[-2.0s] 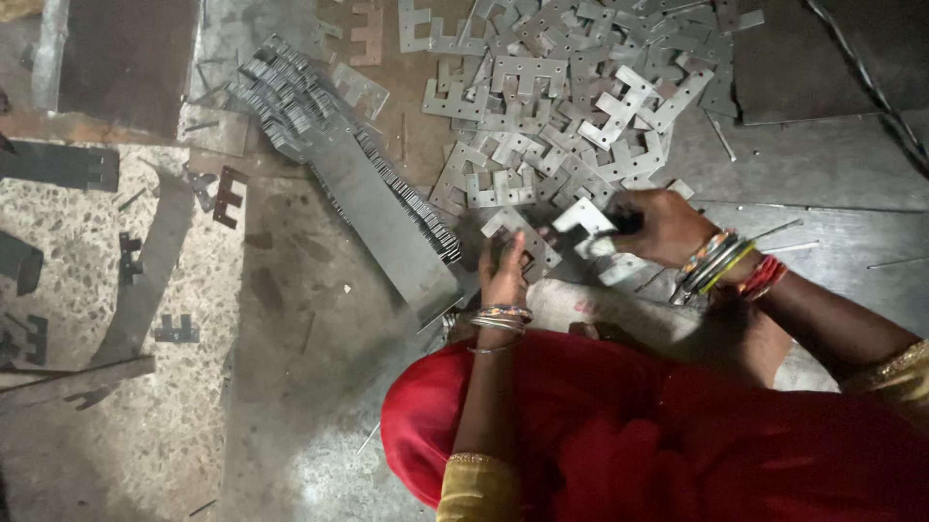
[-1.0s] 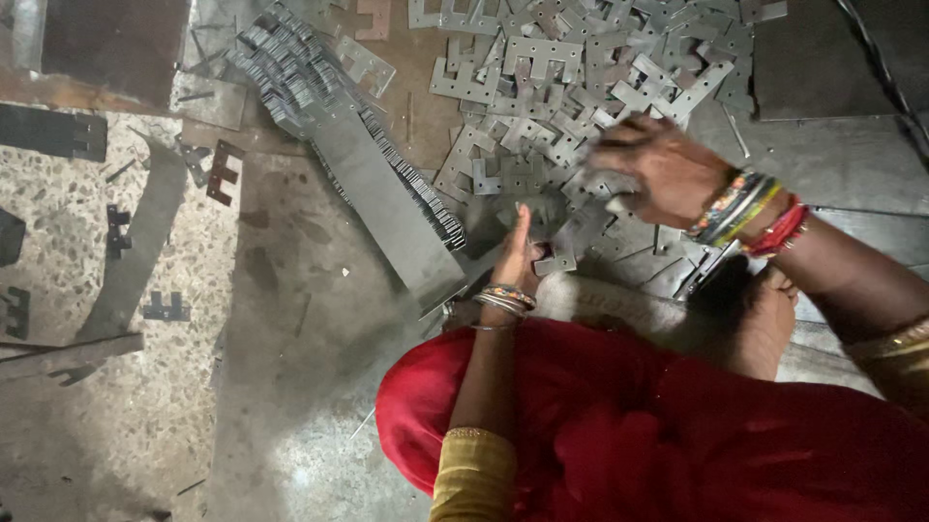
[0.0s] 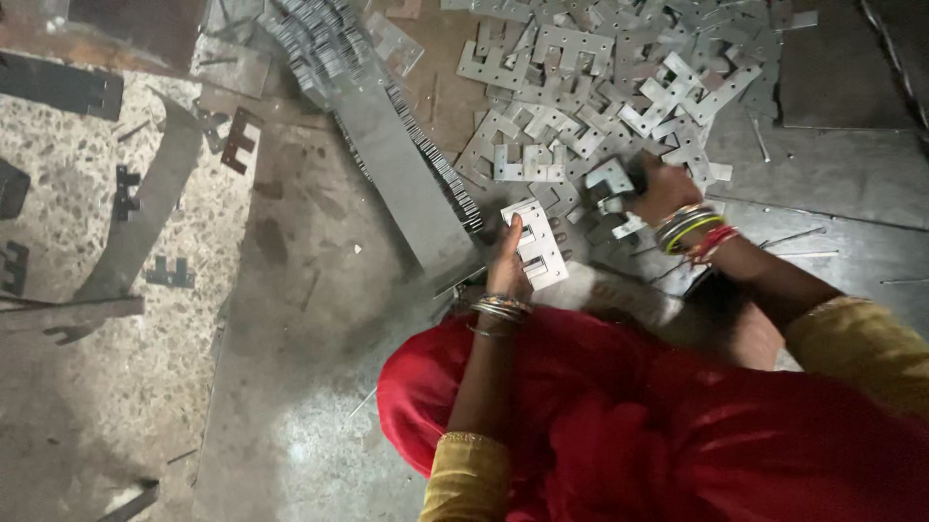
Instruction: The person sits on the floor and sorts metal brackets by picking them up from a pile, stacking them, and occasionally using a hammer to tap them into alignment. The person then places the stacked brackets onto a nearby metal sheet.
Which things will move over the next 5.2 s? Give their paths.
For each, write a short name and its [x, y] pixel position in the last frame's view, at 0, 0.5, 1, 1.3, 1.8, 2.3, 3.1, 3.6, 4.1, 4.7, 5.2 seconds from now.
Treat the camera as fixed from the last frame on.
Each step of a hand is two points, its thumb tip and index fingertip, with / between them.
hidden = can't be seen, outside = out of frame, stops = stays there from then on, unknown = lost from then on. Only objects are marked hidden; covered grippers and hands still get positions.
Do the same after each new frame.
left hand: [517, 216]/[532, 214] [500, 214]/[531, 205] [494, 219]/[529, 210] [511, 233]/[528, 230] [489, 215]/[533, 216] [526, 218]/[545, 216] [535, 218]/[531, 208] [538, 222]/[532, 213] [542, 222]/[536, 215] [547, 227]/[539, 215] [550, 225]/[542, 216]
right hand: [618, 198]/[633, 167] [620, 220]/[619, 186] [588, 207]/[585, 180] [531, 174]/[514, 142] [582, 188]/[556, 176] [600, 118]/[585, 102] [642, 166]/[628, 151] [675, 121]/[641, 91] [728, 118]/[680, 107] [730, 120]/[750, 110] [757, 101]/[749, 90]

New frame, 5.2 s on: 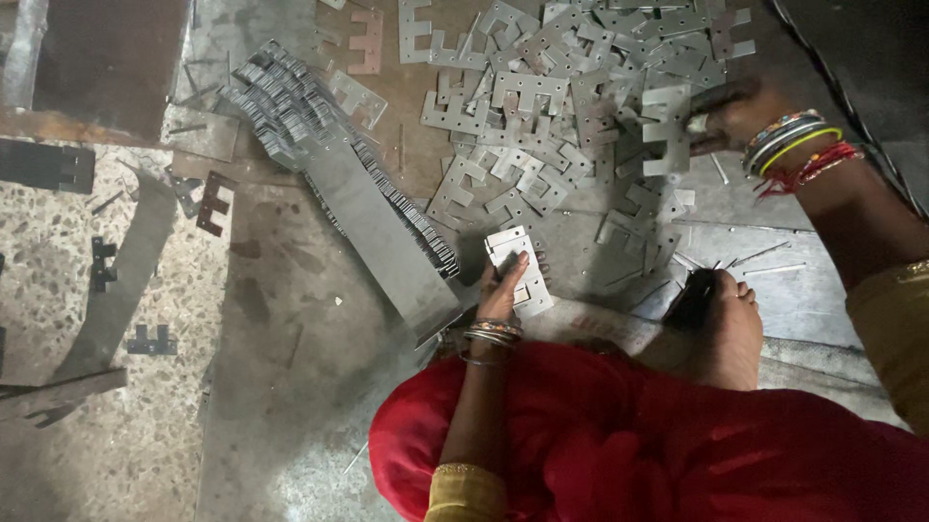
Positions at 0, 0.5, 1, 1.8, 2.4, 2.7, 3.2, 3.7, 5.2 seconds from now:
stack of E-shaped metal brackets: [520, 273] [524, 273] [511, 288] [511, 275] [503, 285] [497, 280] [508, 292] [517, 289] [503, 289]
E-shaped metal bracket: [665, 130] [526, 272] hidden hidden hidden hidden hidden hidden hidden
left hand: [525, 258]/[518, 248] [521, 268]/[519, 255] [492, 272]/[518, 269] [503, 273]/[517, 260] [476, 273]/[504, 268] [479, 277]/[502, 269] [473, 275]/[507, 268] [490, 274]/[509, 265] [481, 270]/[506, 263]
right hand: [711, 122]/[702, 111] [588, 204]/[585, 182] [592, 114]/[612, 101] [572, 195]/[546, 179] [472, 200]/[439, 190] [480, 186]/[469, 163] [527, 228]/[520, 181] [527, 205]/[524, 170] [537, 210]/[527, 178]

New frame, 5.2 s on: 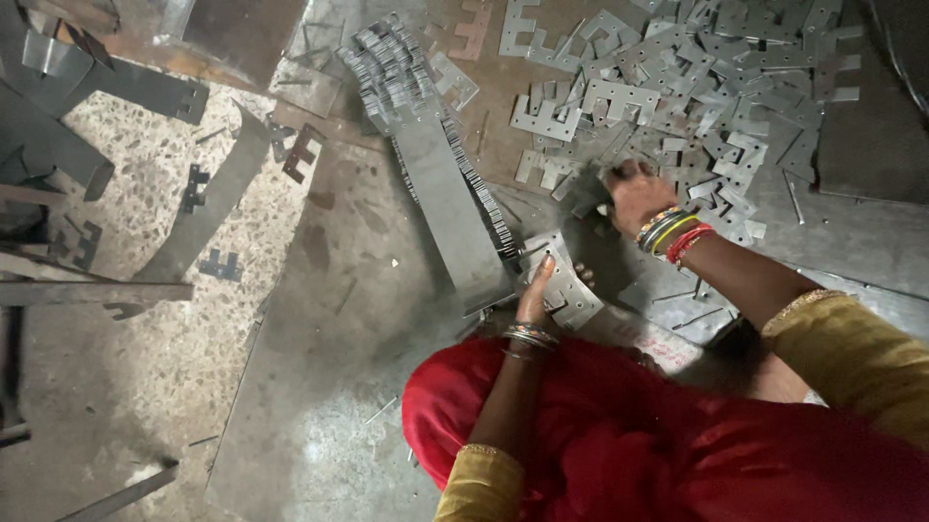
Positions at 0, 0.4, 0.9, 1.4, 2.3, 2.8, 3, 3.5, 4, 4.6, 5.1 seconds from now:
stack of E-shaped metal brackets: [562, 281] [562, 277] [562, 277] [565, 278] [564, 284] [569, 285] [577, 285] [576, 299] [574, 279] [572, 292] [572, 292]
left hand: [546, 258]/[570, 257] [543, 256]/[557, 256] [550, 250]/[569, 252] [538, 257]/[560, 254] [535, 261]/[561, 257] [522, 252]/[565, 247] [538, 251]/[563, 243] [543, 268]/[569, 265] [547, 261]/[587, 264] stops
right hand: [614, 211]/[611, 177] [602, 223]/[604, 202] [604, 209]/[617, 169] [603, 229]/[614, 189] [584, 190]/[588, 153] [607, 222]/[592, 204] [629, 201]/[624, 165] [625, 141]/[625, 94] [631, 195]/[627, 166] [651, 339]/[630, 325] [648, 376]/[607, 348]

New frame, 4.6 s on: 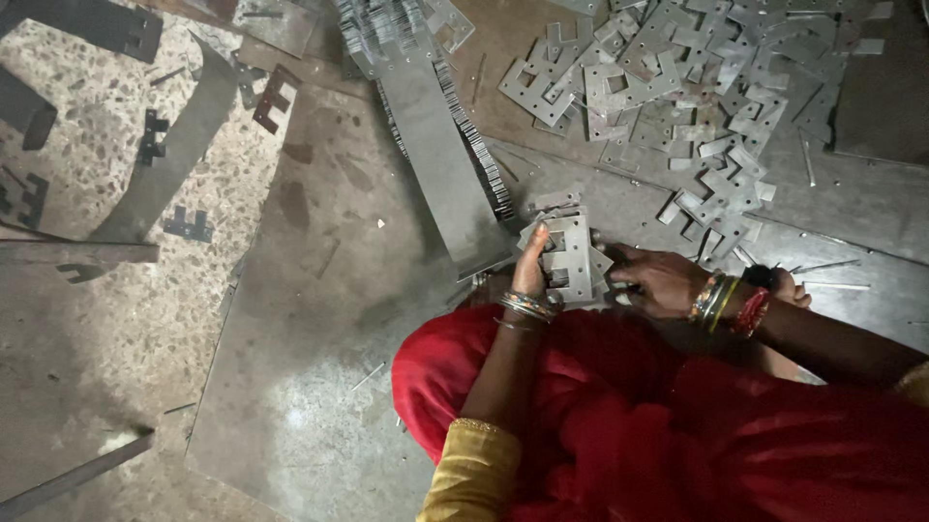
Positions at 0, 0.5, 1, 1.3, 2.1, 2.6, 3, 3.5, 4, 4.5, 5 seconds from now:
stack of E-shaped metal brackets: [563, 254] [564, 254] [565, 256] [572, 256] [570, 244] [577, 250] [578, 252] [574, 244] [572, 253] [562, 245] [569, 232]
E-shaped metal bracket: [534, 91] [534, 91] [534, 91] [534, 91] [534, 91] [534, 91] [534, 91] [534, 91] [534, 91] [527, 74] [594, 145]
left hand: [541, 225]/[579, 225] [541, 220]/[575, 218] [535, 220]/[584, 225] [534, 213]/[572, 213] [553, 217]/[591, 220] [558, 231]/[572, 222] [554, 233]/[570, 228] [551, 227]/[570, 224] [540, 217]/[573, 213] [564, 225]/[582, 220] [560, 220]/[579, 216]
right hand: [638, 302]/[618, 288] [632, 339]/[593, 312] [709, 259]/[693, 234] [725, 154]/[728, 127] [646, 153]/[646, 137] [692, 69]/[664, 45] [703, 1]/outside [667, 96]/[651, 71] [631, 160]/[589, 148] [532, 107]/[538, 99] [631, 151]/[620, 127]

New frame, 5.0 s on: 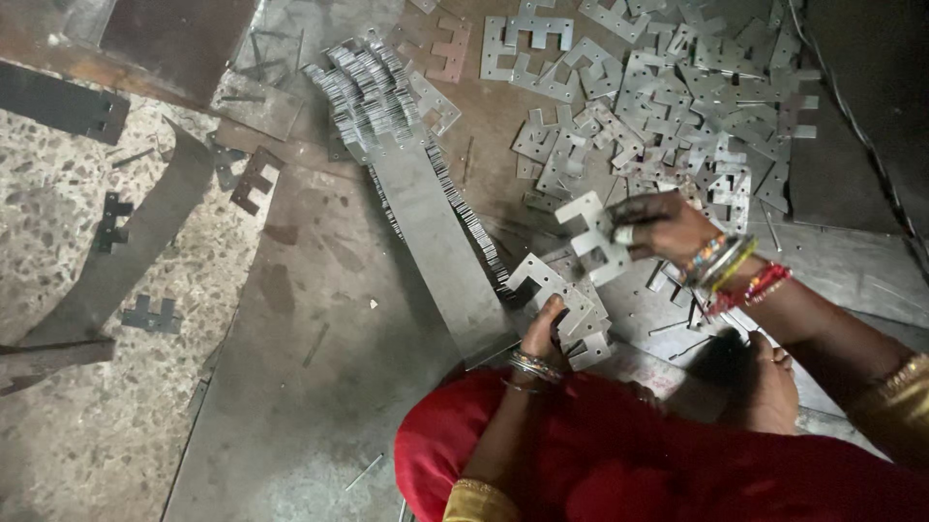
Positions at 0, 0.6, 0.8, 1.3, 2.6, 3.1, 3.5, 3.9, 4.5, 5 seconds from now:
E-shaped metal bracket: [592, 236] [568, 308] hidden hidden hidden hidden hidden hidden hidden hidden
E-shaped metal bracket: hidden hidden hidden hidden hidden [583, 172] [583, 172] [588, 177] [574, 308] [576, 308]
left hand: [555, 299]/[571, 294] [562, 306]/[577, 301] [565, 308]/[576, 303] [567, 307]/[582, 303] [556, 284]/[566, 273] [549, 281]/[567, 274] [544, 281]/[572, 275] [558, 285]/[569, 277] [542, 280]/[566, 273] [555, 285]/[576, 281]
right hand: [624, 239]/[609, 217] [587, 164]/[555, 153] [613, 168]/[585, 150] [581, 179]/[587, 155] [617, 223]/[576, 197] [612, 242]/[578, 212] [631, 260]/[607, 241] [595, 199]/[576, 172] [657, 216]/[635, 182] [653, 192]/[643, 170]

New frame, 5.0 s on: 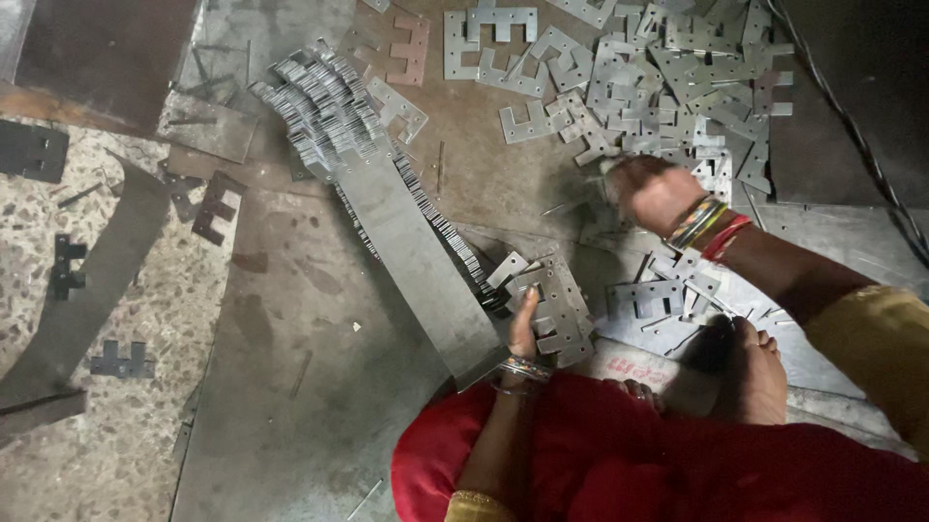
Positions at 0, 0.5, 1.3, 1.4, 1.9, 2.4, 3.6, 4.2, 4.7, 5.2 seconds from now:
E-shaped metal bracket: hidden hidden hidden hidden hidden [640, 200] [577, 262] [576, 282] [555, 274] [557, 278]
E-shaped metal bracket: hidden hidden hidden hidden hidden [585, 218] [585, 218] [585, 218] [585, 218] [592, 236]
right hand: [624, 189]/[612, 167] [677, 164]/[695, 147] [730, 158]/[712, 137] [737, 173]/[750, 152] [609, 209]/[608, 196] [639, 193]/[644, 178] [619, 267]/[592, 244] [613, 286]/[588, 261] [682, 213]/[686, 184] [618, 249]/[626, 248]

